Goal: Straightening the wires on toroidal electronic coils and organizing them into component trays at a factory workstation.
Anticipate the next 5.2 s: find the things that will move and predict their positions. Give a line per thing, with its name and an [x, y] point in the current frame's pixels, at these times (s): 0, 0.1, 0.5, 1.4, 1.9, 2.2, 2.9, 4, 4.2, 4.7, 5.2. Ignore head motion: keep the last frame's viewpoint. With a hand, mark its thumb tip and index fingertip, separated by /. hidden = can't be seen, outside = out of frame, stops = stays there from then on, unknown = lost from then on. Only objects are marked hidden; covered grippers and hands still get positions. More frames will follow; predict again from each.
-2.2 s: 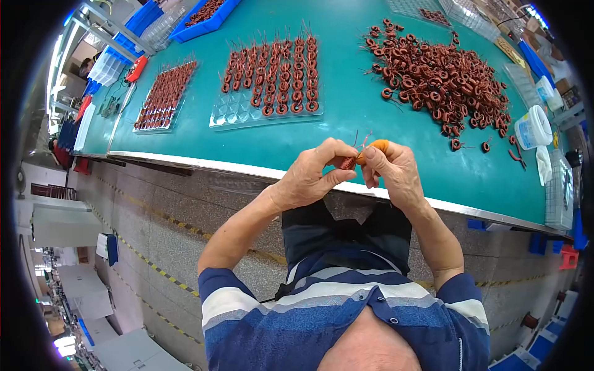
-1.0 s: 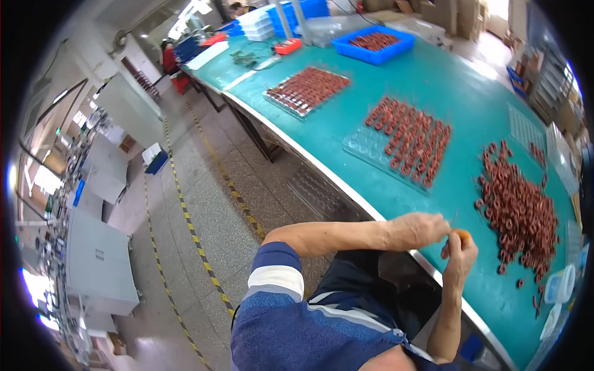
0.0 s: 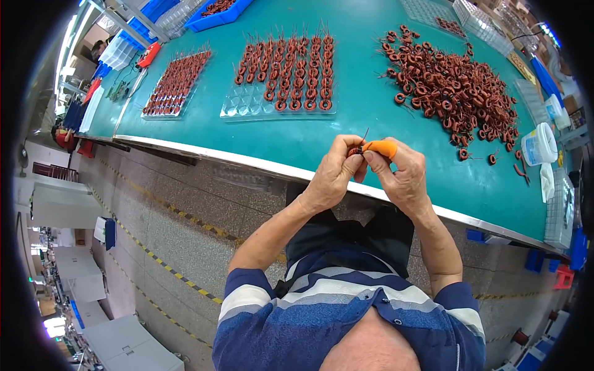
copper-wound toroidal coil: [355, 153] [351, 151] [350, 150] [353, 158] [358, 161] [360, 157] [348, 158] [268, 98] [270, 106] stops
copper-wound toroidal coil: [399, 98] [399, 98] [399, 98] [399, 98] [399, 98] [399, 98] [399, 98] [394, 100] [379, 97] [357, 127] [355, 126]
left hand: [357, 153]/[360, 143] [357, 154]/[361, 146] [353, 149]/[359, 143] [352, 154]/[358, 148] [361, 161]/[366, 156] [364, 158]/[368, 153] [356, 165]/[354, 150] [271, 100]/[264, 93] [327, 104]/[323, 99] [365, 121]/[372, 124] [371, 110]/[373, 125]
right hand: [369, 153]/[369, 150] [365, 150]/[368, 144] [370, 154]/[379, 133] [389, 155]/[372, 143] [376, 161]/[381, 152] [381, 157]/[385, 149] [372, 157]/[378, 143] [395, 102]/[400, 95] [382, 102]/[387, 85] [379, 121]/[377, 103] [390, 108]/[388, 109]

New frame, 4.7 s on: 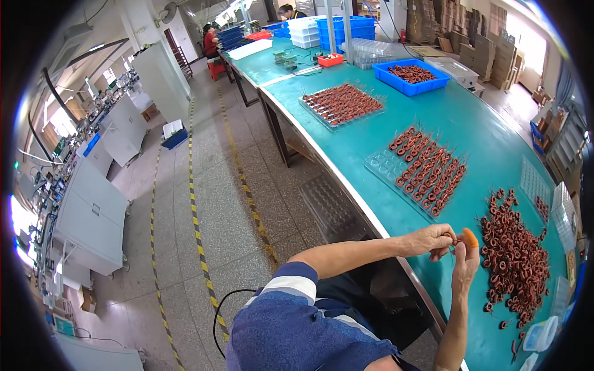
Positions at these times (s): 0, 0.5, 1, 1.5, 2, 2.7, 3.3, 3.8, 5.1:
copper-wound toroidal coil: [447, 237] [444, 235] [440, 232] [437, 230] [444, 227] [452, 247] [450, 243] hidden [454, 242]
left hand: [452, 238]/[453, 243] [459, 234]/[452, 245] [449, 218]/[446, 220] [445, 212]/[446, 215] [444, 228]/[445, 224] [455, 250]/[453, 254] [453, 246]/[451, 243] [453, 235]/[452, 247] [452, 245]/[456, 245]
right hand: [458, 244]/[464, 233] [470, 241]/[468, 241] [468, 231]/[458, 226] [458, 225]/[447, 229] [461, 233]/[448, 239] [471, 240]/[467, 247] [471, 240]/[468, 242] [475, 232]/[462, 234] [463, 245]/[459, 250]

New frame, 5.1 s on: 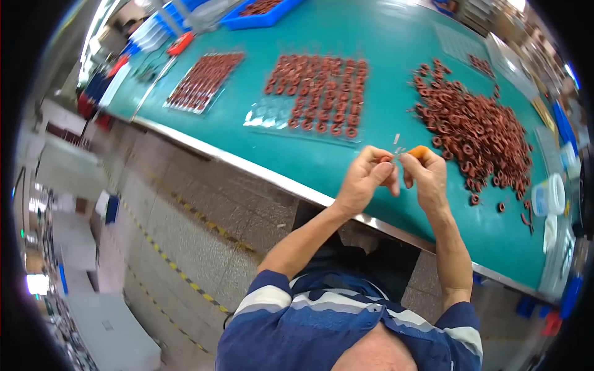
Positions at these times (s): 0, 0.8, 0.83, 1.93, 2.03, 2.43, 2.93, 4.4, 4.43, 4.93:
copper-wound toroidal coil: [385, 161] [313, 157] [316, 157] [290, 129] [264, 111] [279, 97] stops
copper-wound toroidal coil: hidden hidden hidden hidden hidden [434, 135] [410, 136] [356, 157] [356, 156] [367, 160]
left hand: [386, 164]/[393, 158] [323, 157]/[322, 150] [326, 158]/[325, 150] [299, 129]/[302, 128] [274, 108]/[276, 107] [281, 92]/[279, 90] [353, 116]/[360, 113] [362, 155]/[369, 147] [362, 157]/[369, 147] [377, 167]/[378, 157]
right hand: [401, 152]/[400, 159] [354, 150]/[355, 134] [351, 152]/[352, 135] [402, 131]/[406, 119] [427, 128]/[432, 113] [437, 134]/[436, 128] [433, 125]/[430, 116] [399, 134]/[387, 136] [402, 136]/[391, 137] [400, 164]/[395, 163]

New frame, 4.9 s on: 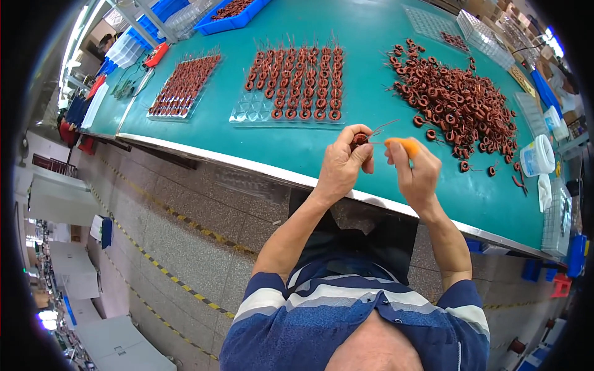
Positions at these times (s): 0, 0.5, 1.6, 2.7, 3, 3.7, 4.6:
copper-wound toroidal coil: [360, 140] [358, 152] [374, 152] [354, 157] [348, 157] [253, 95] [261, 94]
copper-wound toroidal coil: [418, 122] [418, 122] [418, 122] [418, 122] [418, 122] [416, 127] [377, 142]
left hand: [370, 145]/[370, 136] [365, 147]/[371, 151] [379, 161]/[376, 147] [362, 154]/[365, 148] [352, 152]/[356, 154] [254, 90]/[253, 89] [383, 140]/[384, 134]
right hand: [392, 140]/[388, 141] [398, 132]/[388, 130] [389, 144]/[383, 153] [373, 148]/[375, 152] [369, 146]/[367, 147] [425, 131]/[428, 128] [390, 142]/[386, 143]

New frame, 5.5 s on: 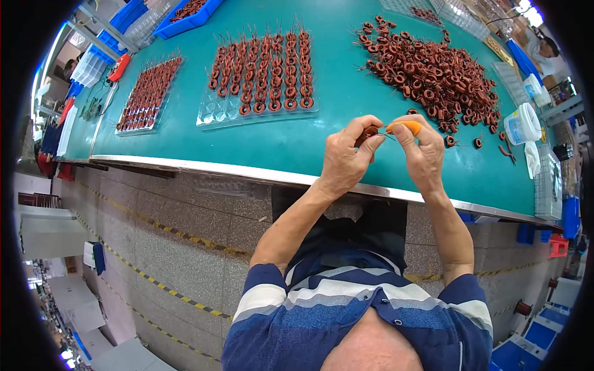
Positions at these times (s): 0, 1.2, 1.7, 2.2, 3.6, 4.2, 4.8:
copper-wound toroidal coil: [368, 134] [353, 140] [346, 146] [351, 149] [366, 168] [360, 157] [359, 152]
left hand: [380, 136]/[377, 123] [364, 146]/[361, 131] [353, 151]/[357, 137] [347, 148]/[357, 140] [368, 164]/[372, 159] [363, 167]/[360, 147] [361, 160]/[356, 146]
right hand: [394, 129]/[392, 130] [389, 142]/[382, 147] [386, 135]/[377, 119] [388, 133]/[375, 122] [392, 140]/[383, 137] [376, 142]/[371, 150] [374, 148]/[373, 156]

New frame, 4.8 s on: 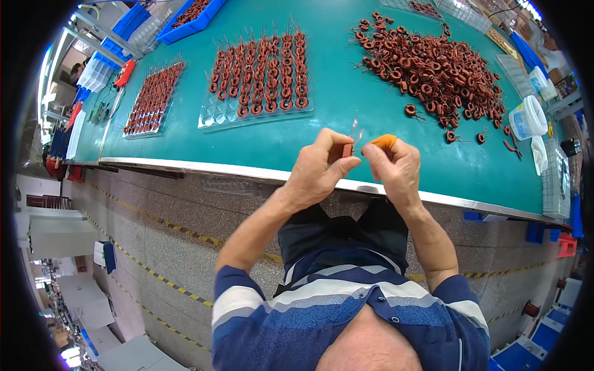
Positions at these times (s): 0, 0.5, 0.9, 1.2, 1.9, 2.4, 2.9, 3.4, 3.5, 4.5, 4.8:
copper-wound toroidal coil: [346, 150] [334, 151] [207, 124] [228, 102] stops
copper-wound toroidal coil: [410, 110] [410, 110] [413, 110] [414, 110] [336, 134] [345, 145] [353, 141] [366, 134] [365, 135] [350, 132] [358, 137]
left hand: [354, 158]/[349, 145] [335, 150]/[342, 145] [220, 114]/[220, 112] [226, 97]/[225, 95] [339, 132]/[348, 132] [362, 155]/[354, 133] [369, 145]/[362, 130] [377, 135]/[375, 127] [377, 139]/[374, 132] [359, 138]/[364, 123] [369, 144]/[371, 130]
right hand: [367, 146]/[367, 155] [362, 141]/[362, 148] [412, 115]/[417, 103] [413, 116]/[421, 105] [353, 147]/[359, 117] [366, 133]/[360, 134] [370, 141]/[378, 135] [379, 137]/[386, 137] [385, 127]/[391, 131] [387, 141]/[375, 136] [380, 143]/[376, 142]

